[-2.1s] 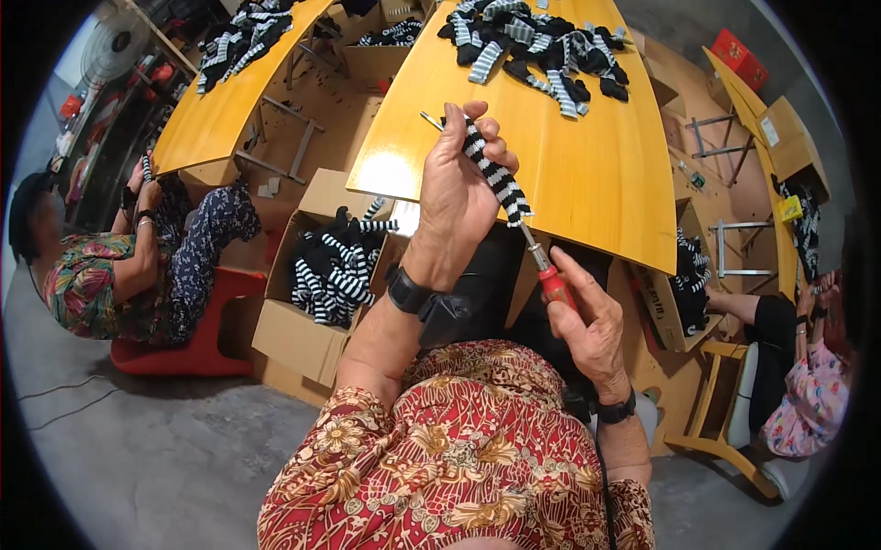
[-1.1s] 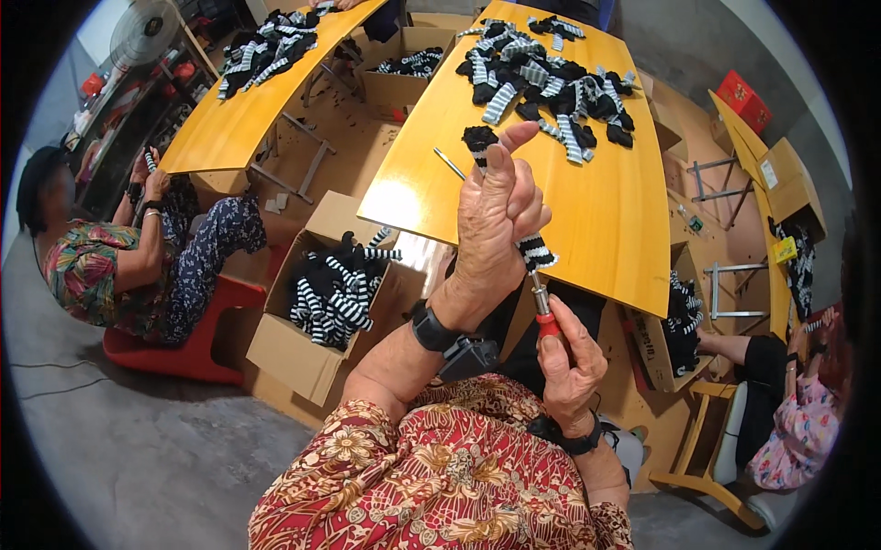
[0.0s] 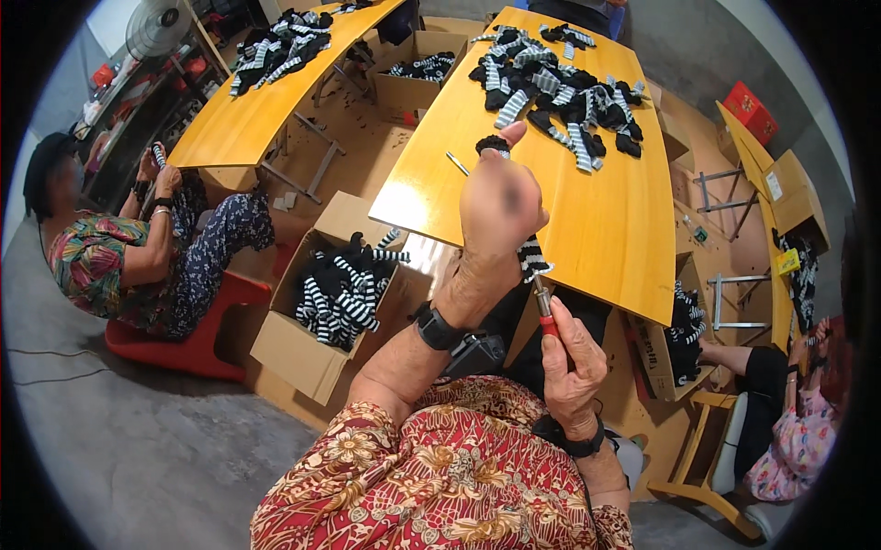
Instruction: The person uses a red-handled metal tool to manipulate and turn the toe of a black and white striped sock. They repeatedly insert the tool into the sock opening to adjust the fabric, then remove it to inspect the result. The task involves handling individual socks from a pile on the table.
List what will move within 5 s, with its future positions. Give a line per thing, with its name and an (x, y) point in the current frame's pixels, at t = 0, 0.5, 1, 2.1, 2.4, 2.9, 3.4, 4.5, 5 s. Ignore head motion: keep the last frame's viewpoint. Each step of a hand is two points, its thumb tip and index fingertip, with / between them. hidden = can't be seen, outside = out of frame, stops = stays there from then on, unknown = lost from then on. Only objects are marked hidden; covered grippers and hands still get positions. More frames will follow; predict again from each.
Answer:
red-handled screwdriver: (542, 298) (541, 299) (547, 296) (552, 294) (552, 299) (552, 303) (567, 312) (593, 332) (583, 337)
black and white striped sock: (527, 250) (508, 209) (536, 218) (508, 201) (512, 202) (515, 209) (533, 228) (547, 248) (542, 250)
left hand: (482, 146)/(523, 132) (456, 135)/(505, 122) (531, 158)/(537, 136) (476, 153)/(515, 150) (517, 181)/(544, 184) (481, 162)/(499, 157) (500, 177)/(502, 176) (494, 222)/(521, 201) (505, 208)/(510, 194)
right hand: (552, 336)/(556, 300) (547, 331)/(554, 297) (549, 309)/(559, 277) (557, 316)/(562, 285) (554, 307)/(558, 278) (556, 323)/(561, 291) (569, 320)/(573, 294) (609, 327)/(592, 308) (601, 343)/(583, 317)

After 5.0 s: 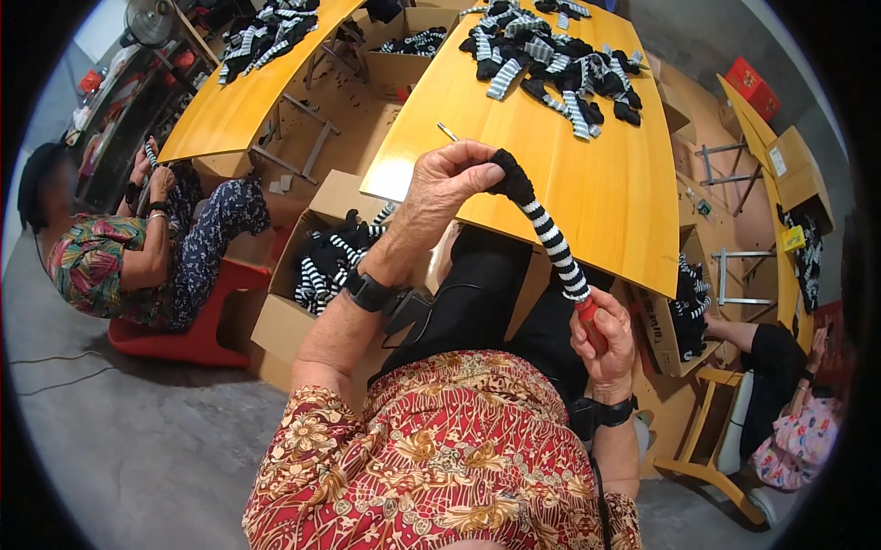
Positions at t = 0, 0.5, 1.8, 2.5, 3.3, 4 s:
red-handled screwdriver: (585, 308) (583, 299) (568, 287) (576, 286) (578, 297) (569, 302)
black and white striped sock: (538, 217) (536, 209) (543, 206) (539, 207) (524, 242) (539, 215)
left hand: (496, 173)/(501, 159) (498, 157)/(502, 135) (517, 164)/(527, 159) (497, 143)/(509, 148) (529, 180)/(528, 183) (511, 158)/(518, 151)
right hand: (604, 314)/(584, 287) (590, 309)/(585, 280) (573, 295)/(578, 269) (580, 298)/(582, 270) (589, 314)/(584, 282) (575, 314)/(580, 285)

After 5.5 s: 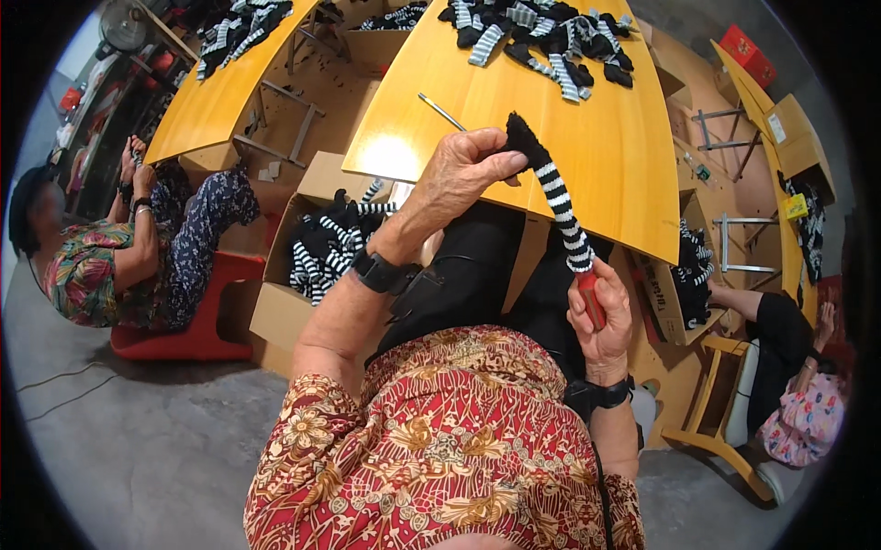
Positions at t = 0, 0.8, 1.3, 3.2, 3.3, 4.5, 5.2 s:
red-handled screwdriver: (586, 283) (565, 266) (573, 263) (586, 104) (593, 104) (602, 89) (601, 202)
black and white striped sock: (553, 190) (517, 175) (552, 180) (546, 177) (546, 172) (341, 267) hidden
black and white striped sock: hidden hidden hidden (559, 63) (559, 63) (559, 63) (527, 142)
black and white striped sock: hidden hidden hidden (535, 61) (535, 61) (535, 61) (504, 126)
left hand: (521, 158)/(521, 157) (485, 129)/(494, 121) (528, 151)/(529, 143) (540, 158)/(541, 133) (538, 157)/(539, 133) (332, 258)/(327, 254) (520, 193)/(514, 160)
right hand: (605, 284)/(590, 255) (572, 291)/(574, 260) (578, 264)/(581, 239) (571, 144)/(570, 144) (577, 141)/(576, 144) (614, 107)/(611, 92) (623, 234)/(617, 207)

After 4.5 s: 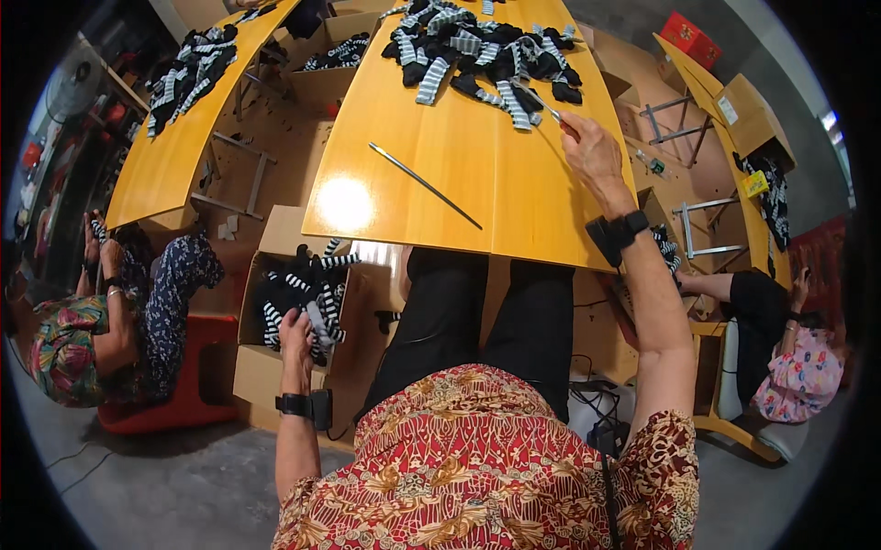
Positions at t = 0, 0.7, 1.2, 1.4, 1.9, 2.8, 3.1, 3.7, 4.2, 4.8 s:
red-handled screwdriver: (556, 115) (577, 242) (589, 240) (555, 221) (544, 216) stops
black and white striped sock: (509, 94) (486, 184) (475, 160) (443, 153) (425, 204) (534, 278) (538, 281) (530, 290) (510, 304) (509, 293)
black and white striped sock: (483, 95) (463, 175) (480, 190) stops
left hand: (304, 315)/(299, 310) (484, 238)/(474, 206) (464, 168)/(469, 154) (421, 150)/(429, 123) (409, 199)/(424, 190) (534, 291)/(525, 277) (537, 296)/(528, 277) (531, 303)/(520, 282) (500, 304)/(506, 297) (491, 303)/(492, 305)
right hand: (569, 133)/(565, 118) (590, 265)/(582, 239) (589, 260)/(590, 238) (559, 249)/(554, 221) (548, 232)/(554, 214) (553, 291)/(545, 287) (564, 283)/(547, 289) (544, 304)/(539, 304) (531, 303)/(529, 298) (505, 325)/(512, 315)

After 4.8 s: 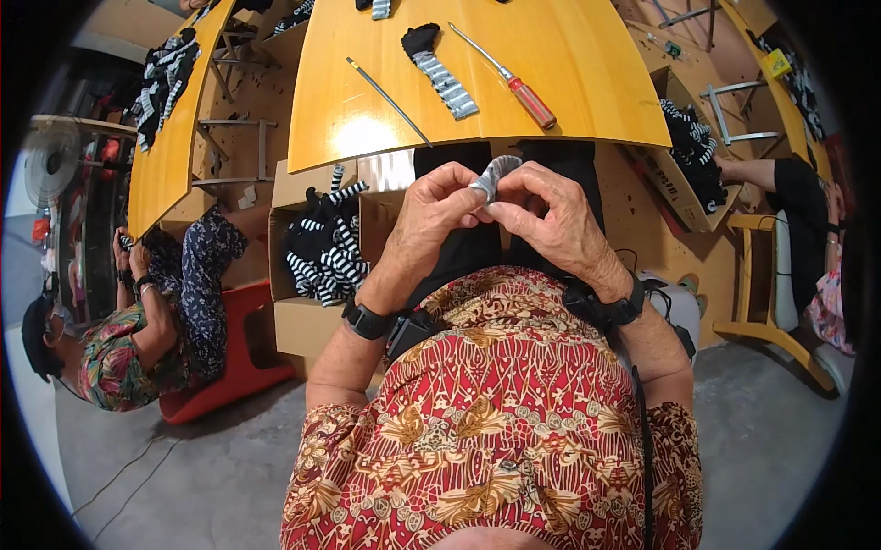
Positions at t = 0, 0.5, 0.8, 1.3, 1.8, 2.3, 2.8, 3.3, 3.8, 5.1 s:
black and white striped sock: (496, 172) (501, 148) (434, 66) (468, 105) (469, 104) (458, 93) (472, 99) (472, 117) (466, 107) (463, 116)
left hand: (480, 188)/(483, 191) (492, 166)/(494, 152) (466, 97)/(468, 84) (483, 160)/(479, 152) (492, 148)/(491, 147) (477, 137)/(475, 121) (472, 132)/(481, 127) (478, 143)/(485, 139) (475, 125)/(485, 135) (471, 142)/(468, 139)
right hand: (500, 209)/(507, 197) (525, 155)/(525, 149) (520, 101)/(510, 88) (494, 154)/(501, 148) (513, 134)/(512, 140) (498, 137)/(500, 133) (495, 129)/(492, 131) (506, 130)/(508, 130) (490, 121)/(489, 134) (498, 137)/(498, 133)

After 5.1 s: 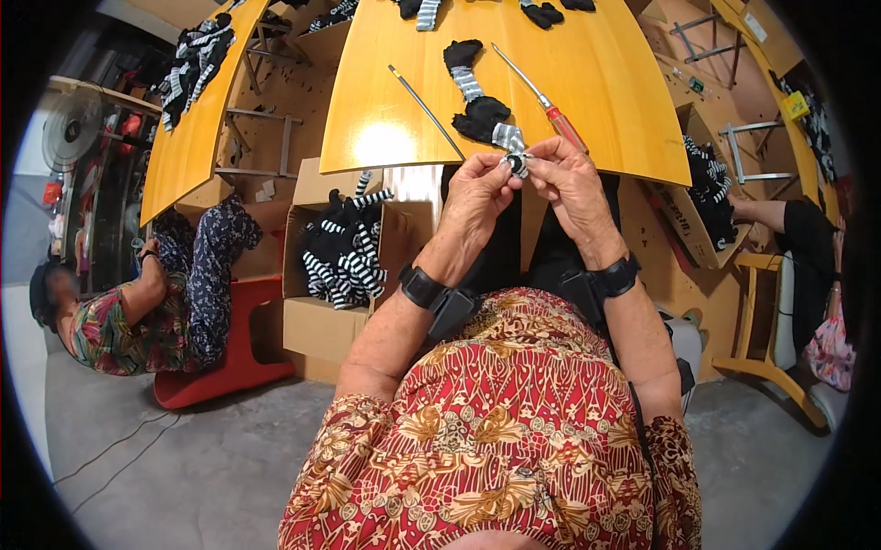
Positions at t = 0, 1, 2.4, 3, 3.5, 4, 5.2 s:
black and white striped sock: (501, 135) (510, 145) (517, 136) (526, 156) (532, 160) (528, 167) (530, 169)
black and white striped sock: (467, 81) (467, 81) (467, 81) (467, 81) (467, 81) (549, 82) (597, 96)
left hand: (506, 161)/(503, 158) (516, 146)/(525, 163) (529, 164)/(522, 156) (518, 156)/(513, 162) (521, 158)/(523, 162) (522, 160)/(513, 160) (509, 169)/(503, 172)
right hand: (533, 159)/(533, 155) (540, 164)/(535, 165) (536, 159)/(535, 158) (544, 157)/(541, 155) (542, 158)/(540, 157) (538, 171)/(535, 160) (607, 103)/(611, 100)

